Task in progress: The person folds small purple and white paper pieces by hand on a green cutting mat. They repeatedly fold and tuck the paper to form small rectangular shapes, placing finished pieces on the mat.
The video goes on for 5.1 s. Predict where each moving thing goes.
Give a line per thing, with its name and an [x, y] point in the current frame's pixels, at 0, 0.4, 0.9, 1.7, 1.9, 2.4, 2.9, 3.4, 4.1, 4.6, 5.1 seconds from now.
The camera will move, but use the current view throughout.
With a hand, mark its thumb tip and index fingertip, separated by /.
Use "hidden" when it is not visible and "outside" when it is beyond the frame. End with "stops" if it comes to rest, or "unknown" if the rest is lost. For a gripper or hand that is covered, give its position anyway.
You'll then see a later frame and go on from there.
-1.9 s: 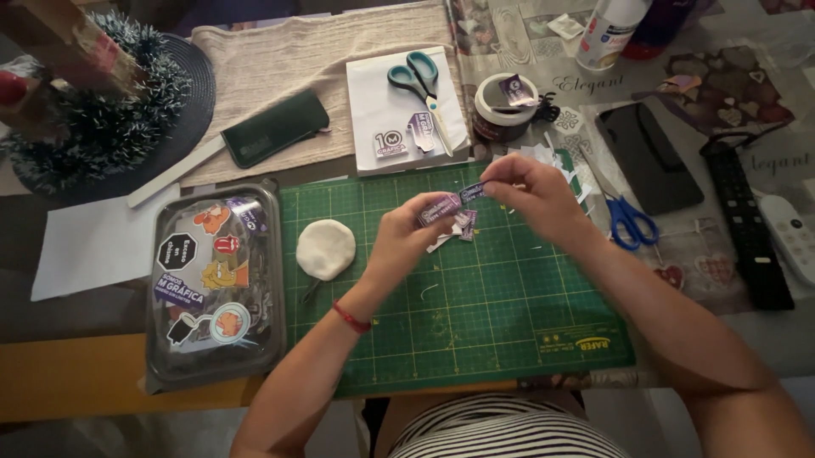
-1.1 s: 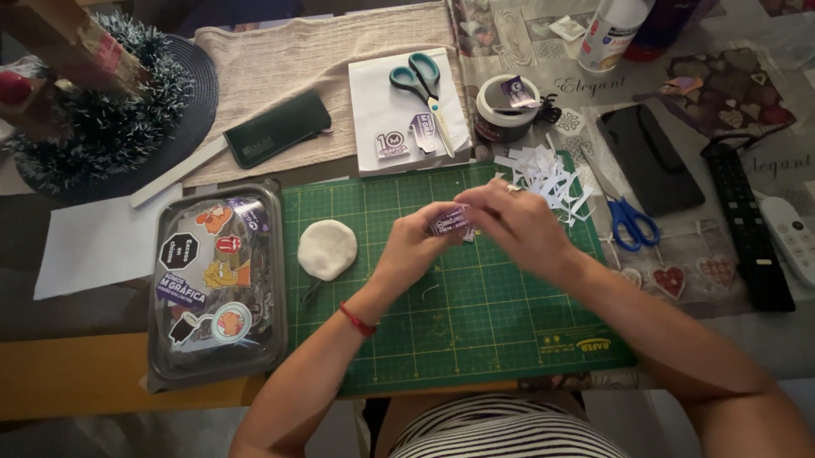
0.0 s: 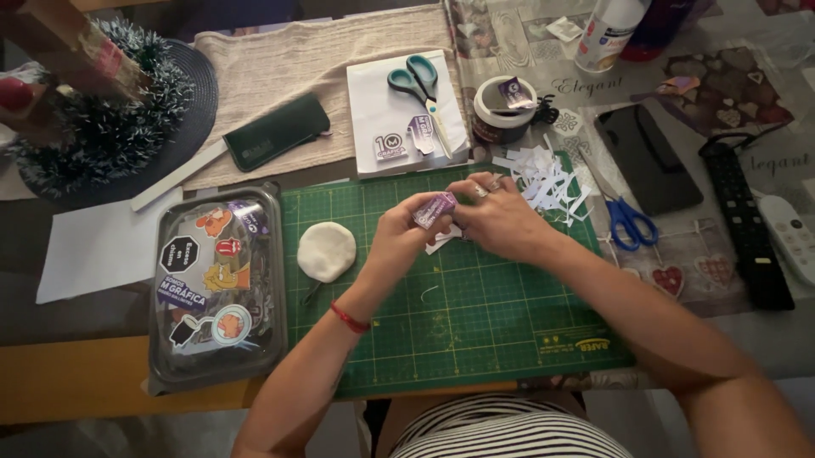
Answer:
stack of purple paper labels: [434, 210] [437, 212] [435, 211] [445, 224] [446, 223] [450, 225] [446, 228] [455, 228] [452, 225] [448, 229] [449, 221]
small purple paper label: hidden hidden [477, 183] [452, 214] [450, 214] [451, 215] hidden hidden hidden hidden hidden
left hand: [454, 221]/[448, 198] [454, 221]/[451, 199] [456, 223]/[453, 199] [468, 232]/[468, 209] [465, 233]/[464, 212] [470, 235]/[470, 208] [467, 234]/[470, 211] [457, 245]/[469, 215] [462, 241]/[470, 213] [467, 243]/[473, 226] [466, 240]/[467, 213]
right hand: [464, 222]/[449, 214] [465, 225]/[457, 206] [486, 197]/[492, 192] [458, 219]/[461, 197] [459, 222]/[453, 202] [467, 208]/[459, 204] [462, 219]/[453, 208] [447, 244]/[445, 212] [465, 238]/[457, 215] [459, 229]/[446, 212] [480, 208]/[458, 201]

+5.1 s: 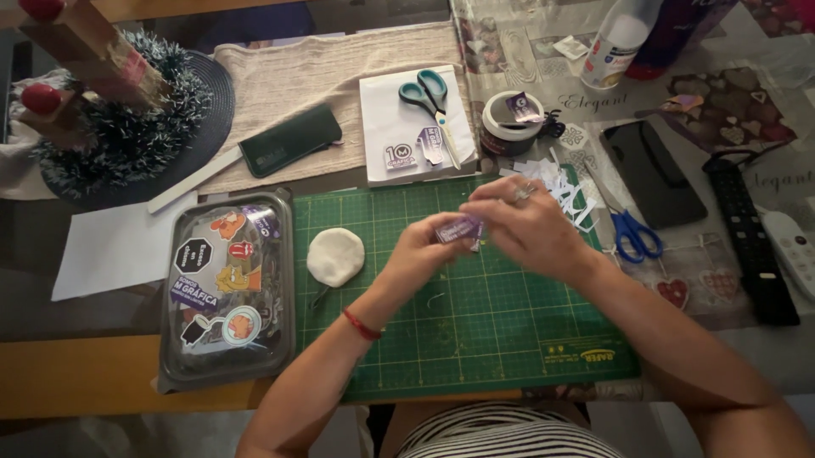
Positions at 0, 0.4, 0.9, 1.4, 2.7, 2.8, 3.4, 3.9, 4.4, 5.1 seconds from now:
stack of purple paper labels: [456, 229] [438, 215] [443, 216] [449, 225] [436, 213] stops
small purple paper label: hidden [475, 233] [490, 203] [472, 214] hidden hidden hidden hidden hidden hidden
left hand: [472, 249]/[473, 222] [458, 228]/[455, 203] [463, 230]/[458, 204] [471, 239]/[468, 213] [457, 224]/[451, 198] stops
right hand: [486, 218]/[465, 210] [474, 243]/[475, 216] [496, 201]/[506, 198] [486, 207]/[487, 213] [455, 236]/[460, 225] [454, 235]/[461, 223] [468, 218]/[473, 216] [469, 213]/[461, 206] [466, 221]/[467, 207] [471, 221]/[461, 213]

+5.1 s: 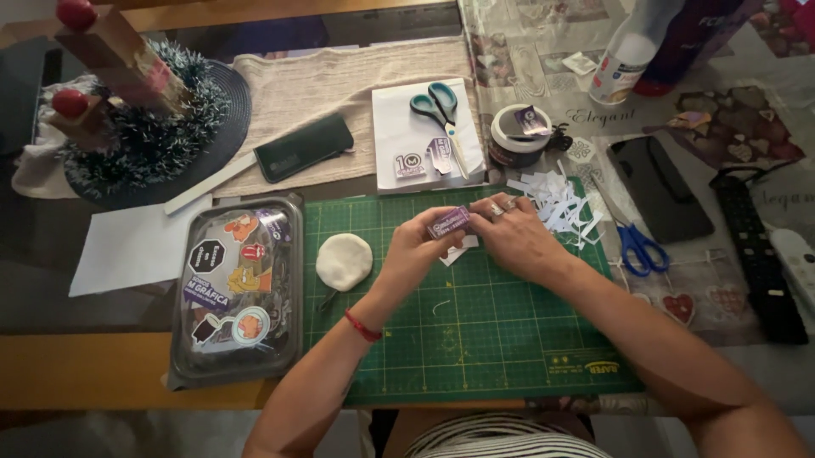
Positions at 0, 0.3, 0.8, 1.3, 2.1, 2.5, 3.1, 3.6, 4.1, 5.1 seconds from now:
small purple paper label: hidden [475, 227] [498, 211] [475, 212] hidden hidden hidden hidden hidden hidden
left hand: [468, 237]/[464, 210] [468, 236]/[466, 210] [470, 238]/[466, 213] [473, 242]/[470, 215] [475, 248]/[478, 222] [477, 245]/[476, 220] [472, 240]/[470, 215] [469, 240]/[468, 215] stops
right hand: [480, 231]/[470, 223] [485, 224]/[482, 222] [505, 209]/[501, 192] [496, 220]/[482, 204] [478, 236]/[461, 227] [490, 215]/[477, 198] [475, 234]/[463, 224] [471, 234]/[471, 231] [482, 221]/[468, 213] [478, 236]/[468, 229]

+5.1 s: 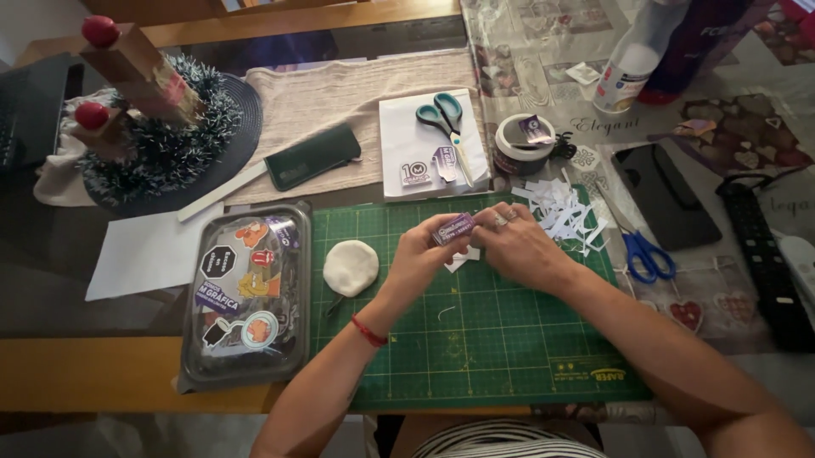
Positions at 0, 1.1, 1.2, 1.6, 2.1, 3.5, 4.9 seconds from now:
stack of purple paper labels: [453, 229] [463, 237] [464, 241] [464, 246] [462, 247] [463, 242] [447, 225]
small purple paper label: hidden [486, 221] [474, 235] hidden hidden hidden hidden
left hand: [471, 243]/[469, 217] [483, 254]/[479, 227] [486, 256]/[482, 231] [482, 261]/[484, 237] [483, 258]/[484, 237] [483, 257]/[486, 233] [465, 237]/[460, 213]
right hand: [483, 243]/[473, 236] [496, 219]/[492, 210] [484, 230]/[478, 225] [472, 240]/[472, 231] [472, 240]/[471, 233] [475, 239]/[478, 219] [471, 247]/[477, 242]

